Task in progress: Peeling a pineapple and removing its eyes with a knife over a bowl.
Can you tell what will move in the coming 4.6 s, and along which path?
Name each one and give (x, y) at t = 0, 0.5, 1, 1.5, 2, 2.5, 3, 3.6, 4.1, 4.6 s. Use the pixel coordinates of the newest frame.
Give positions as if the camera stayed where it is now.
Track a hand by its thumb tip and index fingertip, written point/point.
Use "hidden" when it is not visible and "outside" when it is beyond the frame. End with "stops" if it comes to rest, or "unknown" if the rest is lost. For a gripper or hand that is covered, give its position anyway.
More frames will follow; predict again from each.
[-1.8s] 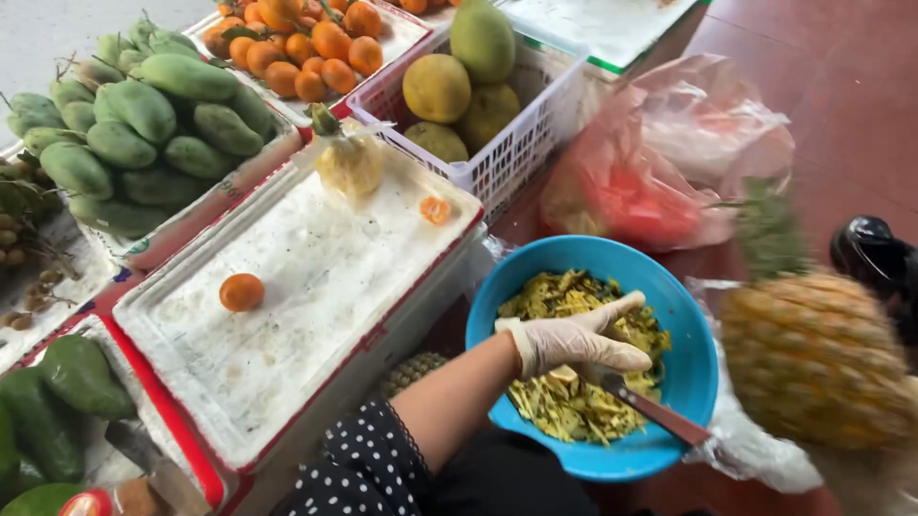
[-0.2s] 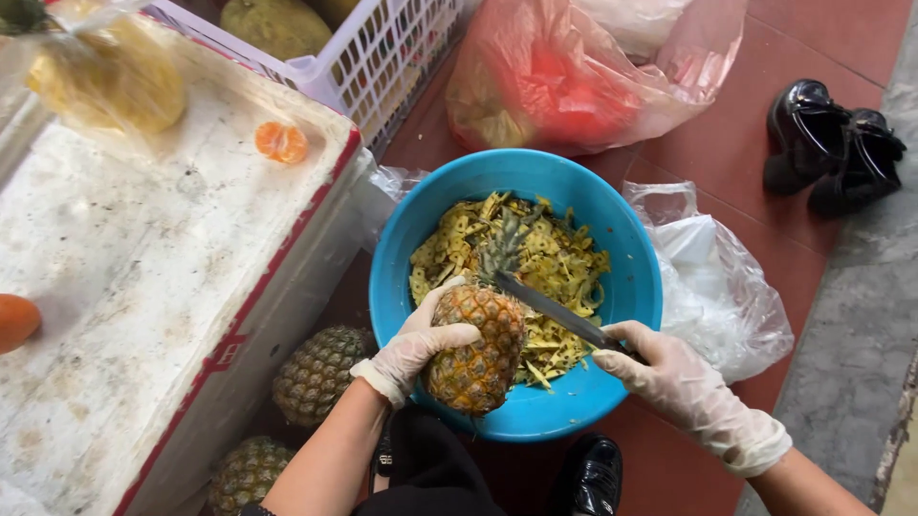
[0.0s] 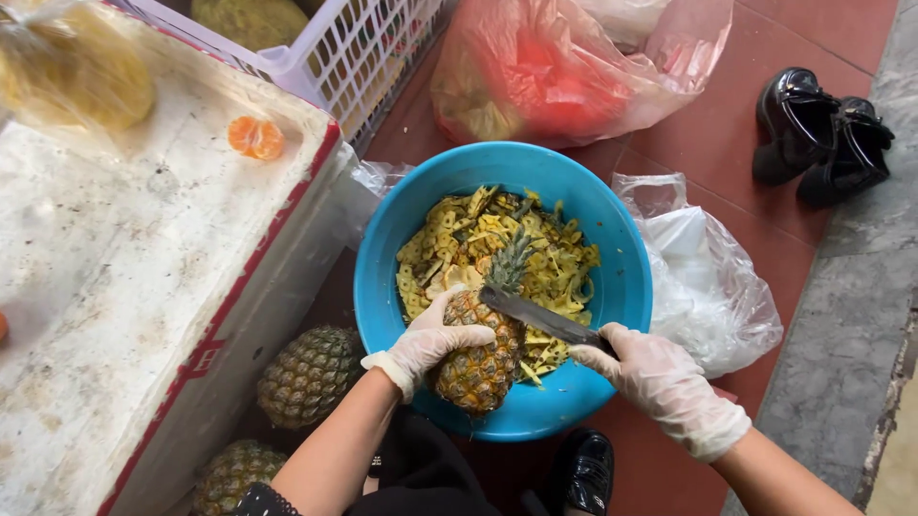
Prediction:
pineapple with orange-yellow rind: (478, 351) (495, 361) (494, 358) (512, 351) (473, 339) (470, 348) (483, 353) (528, 344) (479, 336) (475, 342)
knife with reddish wooden handle: (574, 333) (551, 282) (549, 281) (585, 304) (571, 306) (536, 273) (567, 307) (598, 285) (577, 300) (539, 265)
left hand: (491, 333)/(466, 283) (532, 352)/(493, 304) (532, 361)/(476, 292) (469, 312)/(462, 256) (465, 299)/(463, 276) (507, 311)/(488, 288) (528, 345)/(473, 286) (470, 299)/(468, 234) (490, 308)/(489, 279) (520, 320)/(488, 280)
right hand: (575, 350)/(598, 341) (536, 282)/(569, 298) (527, 289)/(570, 308) (563, 325)/(554, 336) (571, 321)/(599, 321) (515, 275)/(557, 291) (545, 300)/(589, 325) (574, 304)/(546, 306) (577, 319)/(610, 323) (517, 266)/(559, 285)

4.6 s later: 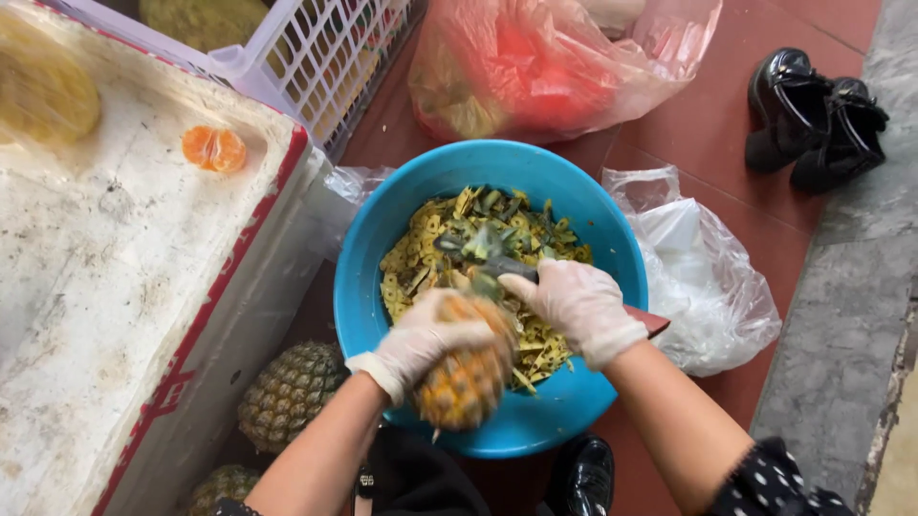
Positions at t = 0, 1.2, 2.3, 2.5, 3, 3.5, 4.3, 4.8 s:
pineapple with orange-yellow rind: (463, 360) (486, 369) (466, 292) (465, 296) (462, 305) (480, 278) (484, 284) (494, 291)
knife with reddish wooden handle: (528, 274) (533, 289) (514, 262) (506, 284) (592, 370) (543, 348) (581, 306) (593, 317)
left hand: (509, 337)/(475, 293) (522, 378)/(488, 302) (454, 297)/(466, 318) (460, 310)/(476, 321) (468, 335)/(459, 337) (484, 322)/(416, 266) (491, 334)/(419, 264) (496, 333)/(470, 286)
right hand: (504, 277)/(549, 294) (527, 286)/(559, 336) (533, 281)/(545, 236) (524, 317)/(519, 284) (581, 355)/(557, 348) (532, 364)/(553, 361) (580, 331)/(607, 278) (494, 291)/(542, 286)

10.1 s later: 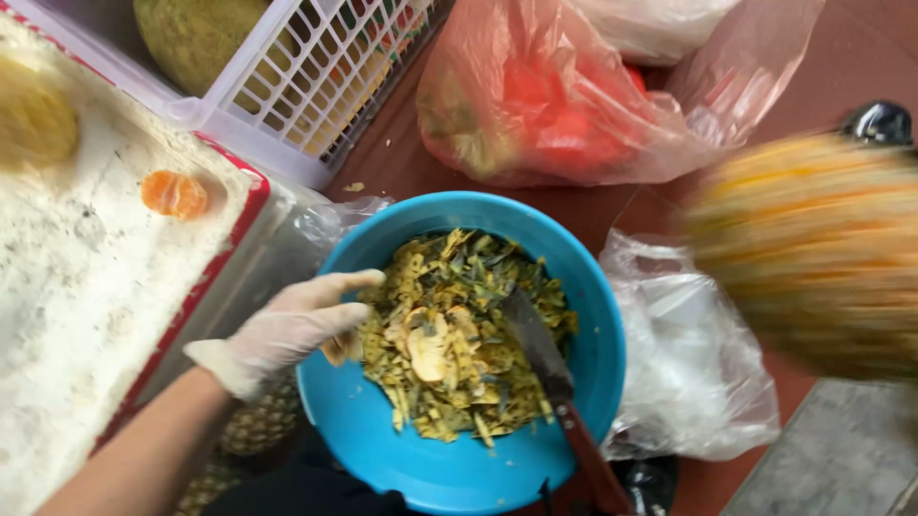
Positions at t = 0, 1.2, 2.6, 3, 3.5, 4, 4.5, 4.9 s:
pineapple with orange-yellow rind: (818, 255) (447, 343) (440, 338) (436, 345) (434, 352) (439, 337) (439, 340) (436, 348)
knife with reddish wooden handle: (559, 394) (542, 352) (501, 405) (496, 405) (481, 346) (488, 401) (492, 398) (480, 375)
left hand: (362, 311)/(376, 276) (450, 370)/(456, 372) (427, 387)/(378, 302) (428, 396)/(373, 314) (432, 406)/(386, 324) (430, 392)/(387, 310) (430, 395)/(387, 315) (429, 399)/(385, 317)
right hand: (854, 311)/(813, 297) (548, 391)/(567, 329) (476, 411)/(522, 416) (475, 408)/(515, 407) (468, 350)/(500, 378) (461, 400)/(504, 413) (477, 404)/(509, 418) (473, 380)/(499, 399)

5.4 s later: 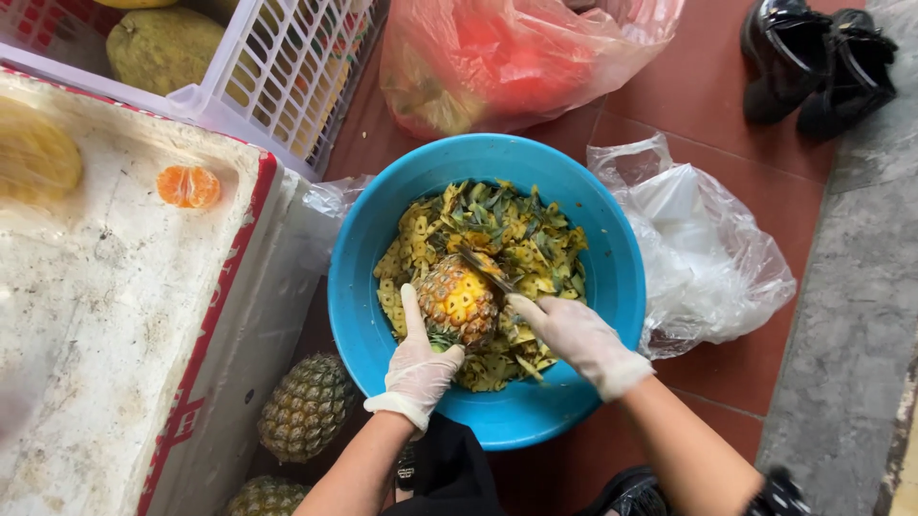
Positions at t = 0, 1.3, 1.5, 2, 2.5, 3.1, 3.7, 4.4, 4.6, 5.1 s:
pineapple with orange-yellow rind: (459, 300) (467, 275) (458, 289) (451, 297) (452, 300) (456, 280) (461, 281) (454, 292) (454, 301) (461, 272)
knife with reddish wooden handle: (508, 290) (520, 309) (499, 284) (503, 279) (515, 277) (539, 341) (531, 330) (520, 299) (497, 271) (539, 335)
left hand: (461, 345)/(403, 283) (479, 332)/(409, 291) (477, 333)/(412, 293) (465, 336)/(412, 298) (453, 353)/(408, 307) (480, 309)/(411, 284) (464, 329)/(407, 281) (452, 336)/(403, 292) (455, 344)/(405, 293) (454, 335)/(412, 266)
right hand: (505, 290)/(532, 318) (496, 320)/(532, 326) (488, 293)/(515, 316) (484, 285)/(511, 308) (497, 271)/(519, 324) (525, 358)/(557, 348) (533, 361)/(541, 343) (511, 304)/(541, 339) (493, 274)/(520, 320) (529, 350)/(552, 358)

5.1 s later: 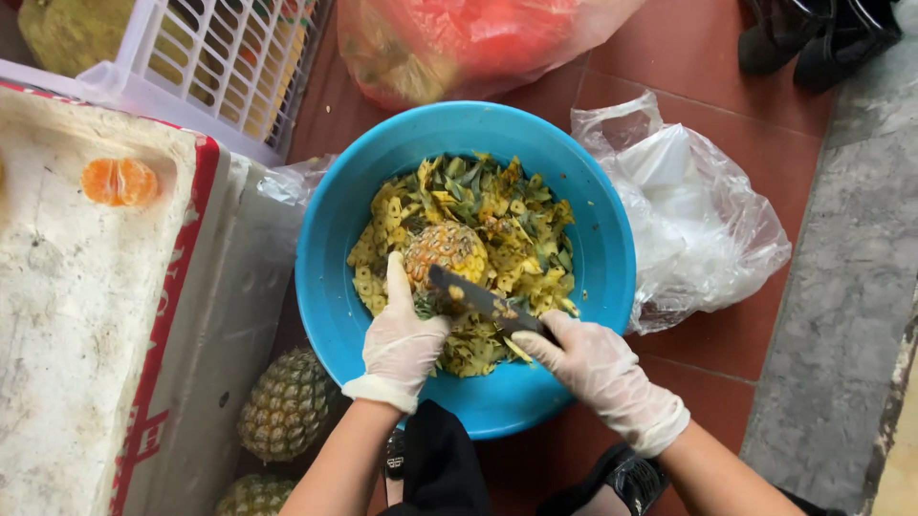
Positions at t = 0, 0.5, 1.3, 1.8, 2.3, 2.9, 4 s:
pineapple with orange-yellow rind: (445, 261) (450, 261) (444, 287) (439, 284) (446, 279) (441, 283) (440, 286)
knife with reddish wooden handle: (531, 322) (520, 307) (499, 281) (542, 294) (505, 294) (489, 252) (501, 269)
left hand: (440, 328)/(393, 257) (451, 325)/(395, 261) (449, 338)/(391, 271) (437, 344)/(385, 273) (451, 330)/(391, 271) (440, 333)/(387, 272) (444, 337)/(392, 292)
right hand: (521, 339)/(545, 345) (496, 324)/(535, 319) (480, 283)/(511, 303) (522, 264)/(520, 334) (483, 303)/(520, 322) (494, 255)/(512, 310) (492, 276)/(522, 303)

